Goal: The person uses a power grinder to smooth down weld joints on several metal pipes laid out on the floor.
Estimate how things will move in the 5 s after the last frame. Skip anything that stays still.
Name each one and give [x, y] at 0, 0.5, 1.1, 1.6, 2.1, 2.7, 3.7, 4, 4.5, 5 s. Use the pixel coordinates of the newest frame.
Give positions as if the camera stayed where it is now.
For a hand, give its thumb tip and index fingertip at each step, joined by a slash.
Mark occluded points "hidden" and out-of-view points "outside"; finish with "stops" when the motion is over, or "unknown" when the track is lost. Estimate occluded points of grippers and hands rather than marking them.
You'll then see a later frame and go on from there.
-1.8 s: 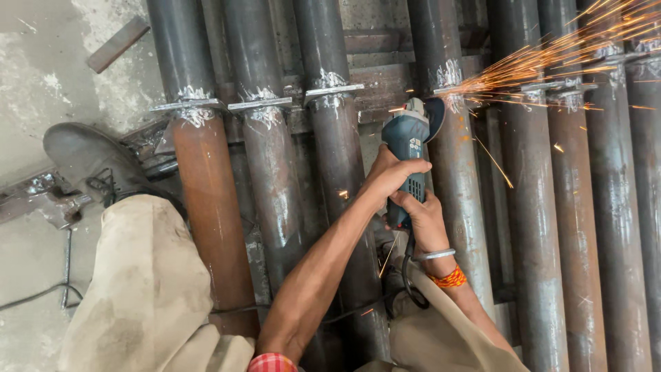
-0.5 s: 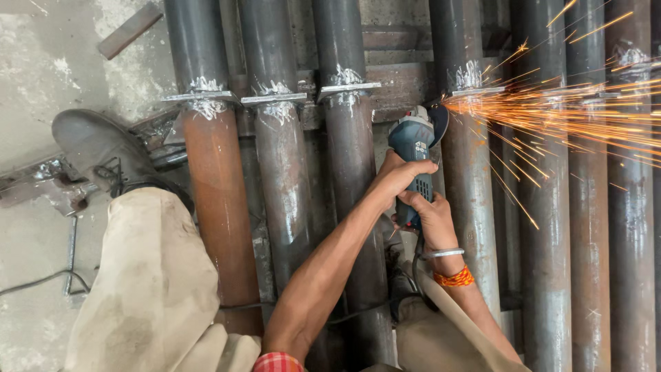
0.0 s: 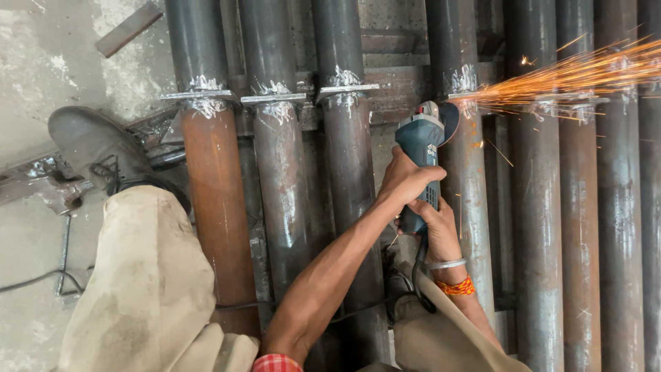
blue corded angle grinder: [421, 157] [415, 158] [414, 161] [432, 154] [419, 159] [421, 178] [436, 170] [426, 189] [411, 182] [406, 173]
left hand: [440, 171]/[406, 153] [432, 174]/[394, 155] [433, 172]/[400, 157] [451, 173]/[416, 144] [437, 169]/[415, 157] [442, 191]/[410, 171] [453, 188]/[425, 155] [446, 207]/[419, 181] [430, 196]/[409, 167] [427, 199]/[391, 173]
right hand: [413, 201]/[411, 195] [410, 201]/[406, 197] [409, 203]/[405, 201] [425, 201]/[420, 199] [410, 199]/[409, 197] [417, 228]/[416, 218] [431, 228]/[419, 213] [425, 247]/[417, 229] [411, 237]/[409, 222] [384, 239]/[408, 200]

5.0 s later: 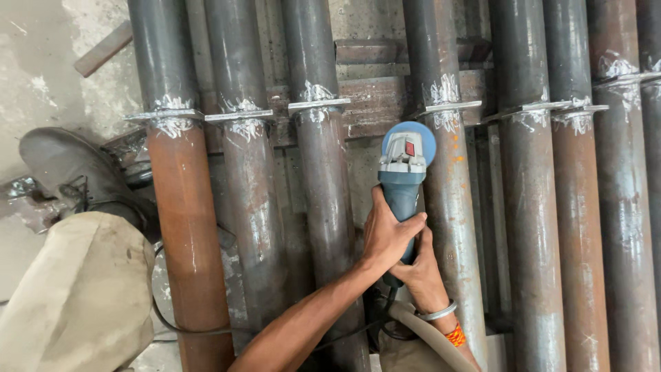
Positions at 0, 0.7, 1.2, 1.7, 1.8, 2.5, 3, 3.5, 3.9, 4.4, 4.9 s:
blue corded angle grinder: [403, 190] [361, 178] [361, 167] [356, 171] [351, 170] [336, 177] [365, 169] [366, 164] [369, 163] [362, 160] [376, 164]
left hand: [424, 215]/[388, 191] [389, 192]/[353, 176] [387, 188]/[348, 166] [380, 186]/[350, 159] [376, 186]/[345, 162] [362, 186]/[341, 166] [384, 183]/[357, 153] [393, 171]/[363, 151] [400, 161]/[373, 157] [389, 162]/[364, 152] [403, 164]/[375, 158]
right hand: [385, 257]/[409, 216] [361, 242]/[375, 187] [359, 228]/[376, 175] [356, 227]/[365, 179] [350, 227]/[356, 188] [340, 234]/[357, 176] [361, 218]/[366, 181] [373, 208]/[368, 174] [385, 197]/[376, 166] [375, 203]/[370, 166] [387, 200]/[381, 168]

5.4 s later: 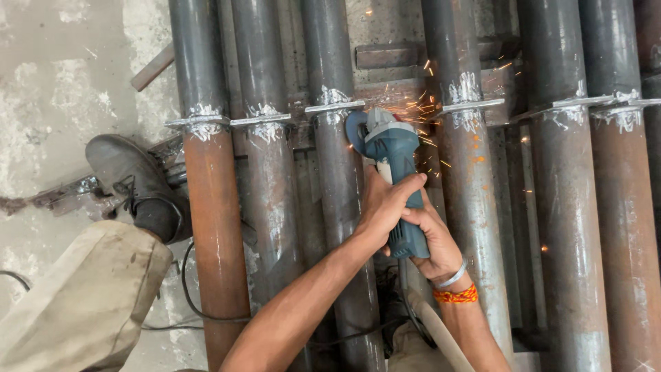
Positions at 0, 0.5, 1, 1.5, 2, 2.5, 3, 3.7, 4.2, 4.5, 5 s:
blue corded angle grinder: [395, 173] [397, 172] [396, 171] [398, 171] [397, 178] [398, 174] [394, 174] [402, 175] [406, 176] [407, 177] [412, 183]
left hand: [422, 174]/[391, 170] [425, 174]/[398, 173] [425, 171]/[413, 169] [423, 171]/[401, 161] [424, 177]/[390, 166] [423, 178]/[395, 165] [420, 177]/[387, 157] [423, 168]/[411, 178] [426, 166]/[414, 184] stops
right hand: [406, 208]/[398, 180] [410, 205]/[400, 179] [412, 190]/[396, 185] [417, 191]/[397, 187] [417, 200]/[398, 191] [413, 201]/[398, 183] [410, 199]/[391, 190] [425, 186]/[396, 198] [429, 184]/[402, 195] [432, 179]/[405, 191] [439, 182]/[412, 192]

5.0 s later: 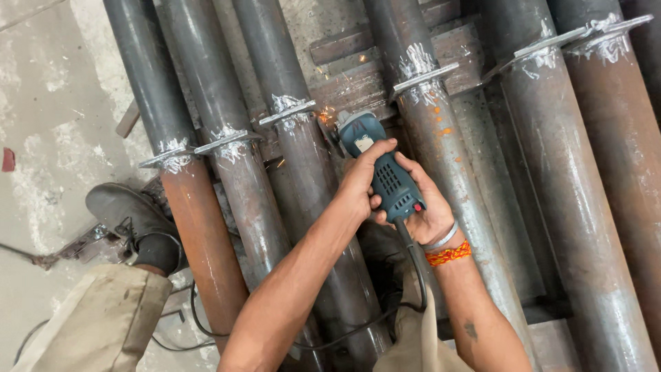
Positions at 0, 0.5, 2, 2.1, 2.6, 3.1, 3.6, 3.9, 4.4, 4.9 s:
blue corded angle grinder: [378, 163] [378, 161] [356, 167] [353, 169] [340, 171] [352, 162] [337, 172] [338, 175] [344, 171] [363, 163]
left hand: [392, 140]/[388, 161] [390, 136]/[386, 154] [368, 149]/[368, 169] [363, 154]/[361, 162] [352, 168]/[345, 157] [371, 151]/[368, 156] [355, 169]/[341, 159] [352, 173]/[339, 161] [362, 163]/[344, 159] [373, 145]/[373, 175]
right hand: [403, 156]/[378, 172] [403, 151]/[379, 167] [372, 174]/[345, 188] [367, 179]/[344, 188] [338, 202]/[348, 164] [364, 176]/[344, 186] [348, 198]/[337, 174] [338, 210]/[347, 172] [357, 190]/[344, 185] [387, 165]/[361, 184]

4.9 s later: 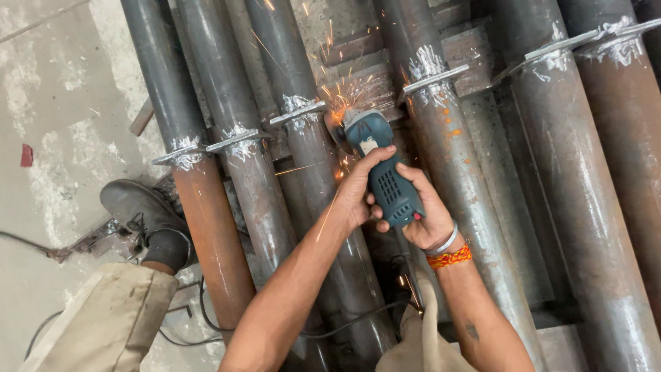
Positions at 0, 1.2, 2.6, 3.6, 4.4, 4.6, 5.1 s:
blue corded angle grinder: [378, 163] [401, 147] [327, 156] [317, 159] [313, 160] [331, 152] [337, 150]
left hand: [389, 146]/[388, 176] [392, 118]/[402, 147] [348, 161]/[342, 152] [337, 168]/[335, 159] [328, 169]/[316, 156] [349, 159]/[337, 144] [360, 161]/[335, 146]
right hand: [403, 166]/[376, 184] [425, 127]/[395, 151] [328, 198]/[342, 160] [320, 202]/[329, 166] [325, 201]/[335, 166] [329, 193]/[338, 161] [337, 190]/[346, 162]

